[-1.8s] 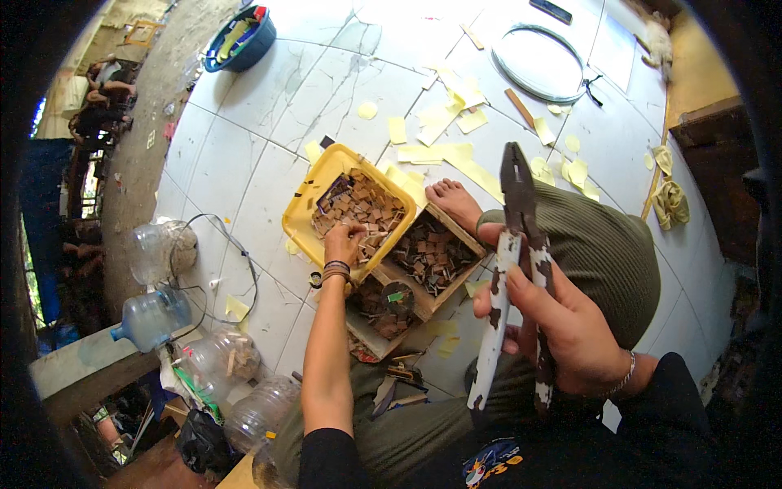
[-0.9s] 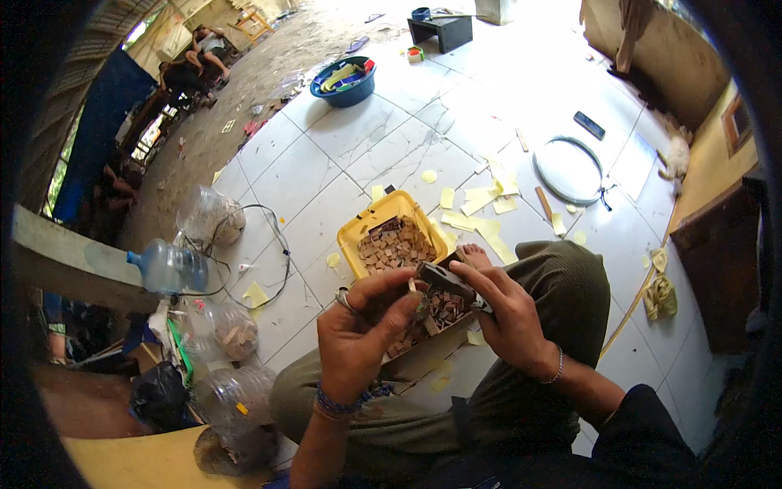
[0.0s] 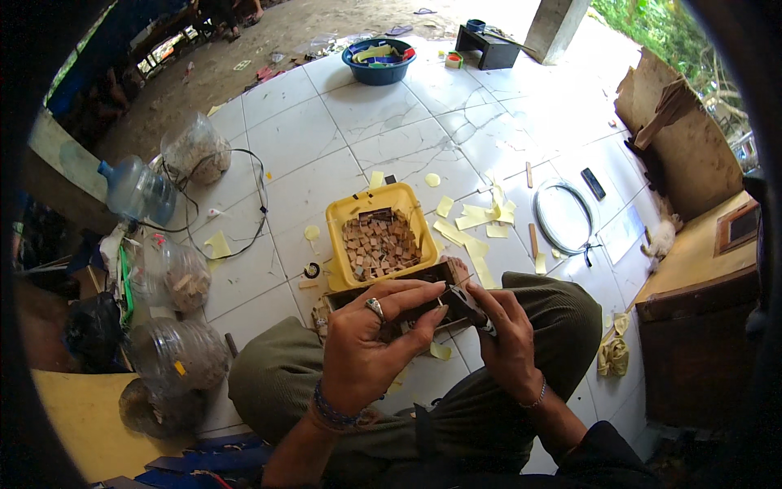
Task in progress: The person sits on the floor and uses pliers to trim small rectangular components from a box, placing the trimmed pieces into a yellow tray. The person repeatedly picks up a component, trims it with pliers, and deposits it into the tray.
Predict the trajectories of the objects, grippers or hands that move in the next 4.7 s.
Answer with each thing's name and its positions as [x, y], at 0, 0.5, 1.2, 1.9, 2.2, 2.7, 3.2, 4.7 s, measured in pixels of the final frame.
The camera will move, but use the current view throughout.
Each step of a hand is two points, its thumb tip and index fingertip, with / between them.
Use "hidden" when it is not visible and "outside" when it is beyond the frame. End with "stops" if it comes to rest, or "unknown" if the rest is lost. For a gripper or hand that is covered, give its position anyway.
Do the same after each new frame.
pliers with chipped white handles: [474, 312] [472, 313] [467, 333] [471, 314] [473, 316] [476, 315] [470, 314] [532, 295]
small brown rectangular chip: [439, 302] [439, 301] [436, 320] [425, 323] [420, 315] [439, 310] hidden hidden
left hand: [437, 320]/[438, 290] [438, 320]/[436, 287] [424, 339]/[432, 307] [414, 341]/[428, 309] [412, 337]/[423, 296] [434, 320]/[437, 296] [427, 314]/[430, 296] [483, 481]/[524, 453]
right hand: [482, 328]/[469, 282] [475, 326]/[465, 282] [465, 359]/[452, 329] [465, 338]/[458, 300] [467, 335]/[461, 294] [481, 327]/[471, 289] [483, 327]/[468, 288] [540, 285]/[514, 278]

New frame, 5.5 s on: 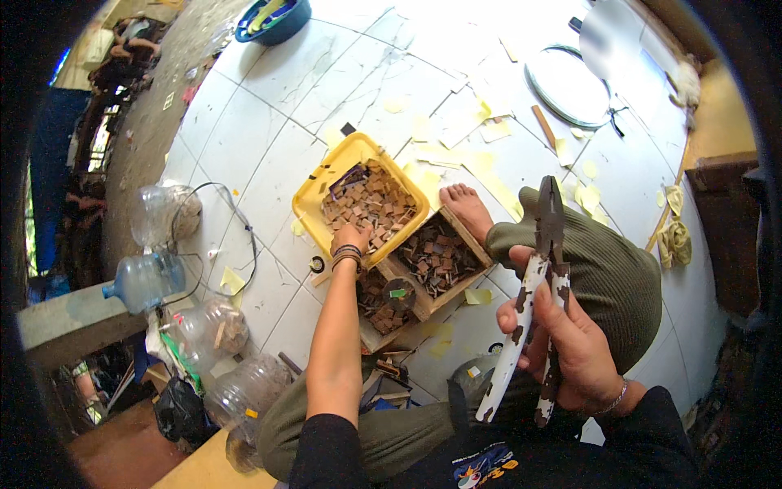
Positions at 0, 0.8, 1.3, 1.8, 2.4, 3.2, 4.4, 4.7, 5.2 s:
pliers with chipped white handles: [546, 271] [514, 272] [464, 327] [472, 324] [476, 331] [465, 338] [455, 353] [459, 357] [451, 338]
small brown rectangular chip: hidden [309, 227] [372, 364] [375, 387] [380, 389] [383, 373] [374, 382] [379, 387] [362, 374]
left hand: [373, 230]/[361, 237] [310, 242]/[312, 218] [378, 381]/[360, 333] [396, 408]/[374, 360] [398, 408]/[378, 361] [386, 391]/[375, 358] [378, 395]/[372, 372] [378, 397]/[373, 376] [359, 389]/[350, 351]
right hand: [543, 280]/[511, 259] [499, 305]/[484, 263] [489, 329]/[436, 310] [493, 321]/[440, 306] [490, 324]/[442, 311] [467, 355]/[435, 325] [464, 376]/[434, 345] [466, 385]/[442, 352] [472, 344]/[428, 324]

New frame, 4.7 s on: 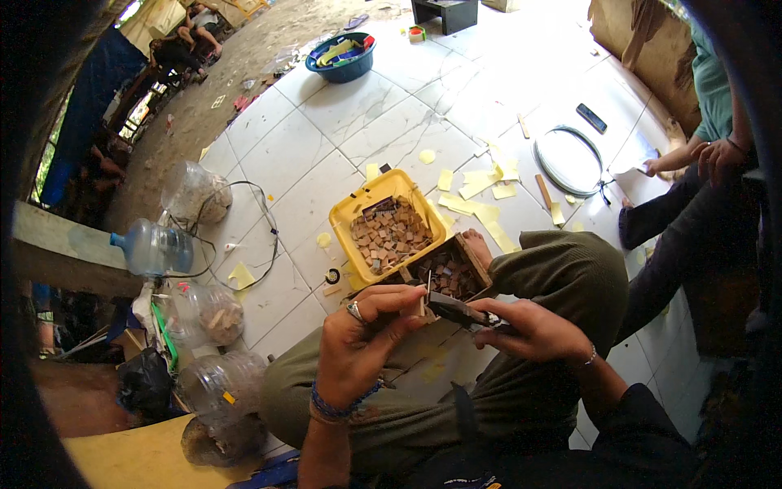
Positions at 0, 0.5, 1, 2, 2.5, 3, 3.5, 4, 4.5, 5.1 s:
pliers with chipped white handles: [473, 317] [468, 300] [479, 285] [477, 289] [468, 325] [535, 241] [547, 250] [553, 245] [508, 258] [475, 278]
small brown rectangular chip: [419, 307] [409, 291] [397, 295] [397, 299] hidden hidden hidden hidden hidden hidden
small brown rectangular chip: hidden hidden hidden hidden hidden hidden hidden hidden [375, 197] [425, 276]
left hand: [413, 321]/[418, 292] [405, 303]/[403, 272] [407, 305]/[400, 273] [416, 301]/[408, 283] [412, 310]/[408, 302] [433, 301]/[432, 292] [410, 245]/[403, 244] [398, 256]/[394, 252] [367, 200]/[364, 192] [427, 292]/[418, 255]
right hand: [477, 343]/[459, 313] [481, 314]/[454, 279] [485, 299]/[465, 263] [498, 306]/[468, 268] [473, 345]/[452, 313] [531, 248]/[511, 233] [538, 259]/[522, 246] [543, 255]/[527, 246] [502, 286]/[501, 247] [500, 299]/[474, 254]

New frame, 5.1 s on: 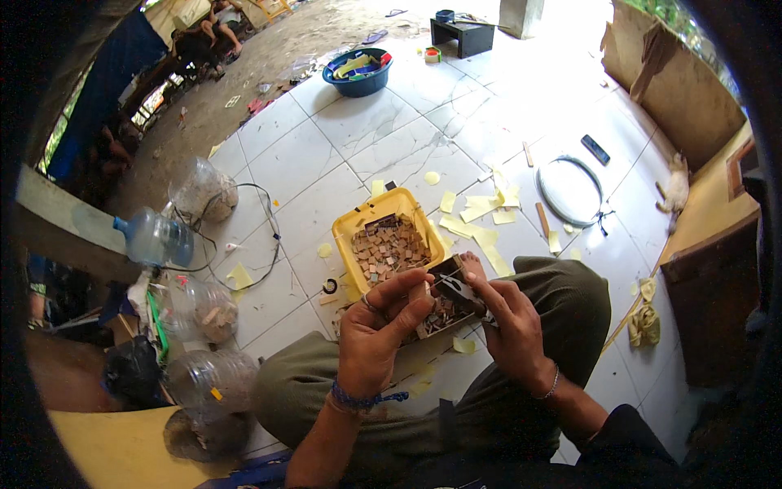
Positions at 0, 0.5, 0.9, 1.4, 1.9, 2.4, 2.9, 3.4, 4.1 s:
pliers with chipped white handles: [469, 297] [476, 301] [479, 302] [480, 326] [472, 322] [474, 307] [471, 310] [470, 310] [529, 276]
small brown rectangular chip: [422, 291] [421, 295] [422, 298] [429, 325] [412, 309] [399, 314] [394, 315] hidden hidden
left hand: [422, 306]/[417, 271] [426, 310]/[422, 274] [429, 313]/[425, 277] [427, 336]/[428, 300] [414, 322]/[415, 289] [415, 324]/[412, 300] [418, 319]/[409, 301] [408, 323]/[401, 299] [396, 264]/[391, 263]
right hand: [492, 319]/[470, 275] [493, 314]/[473, 276] [492, 311]/[473, 276] [478, 343]/[464, 311] [473, 338]/[453, 303] [483, 322]/[464, 287] [482, 321]/[462, 289] [472, 336]/[464, 306] [522, 284]/[503, 274]

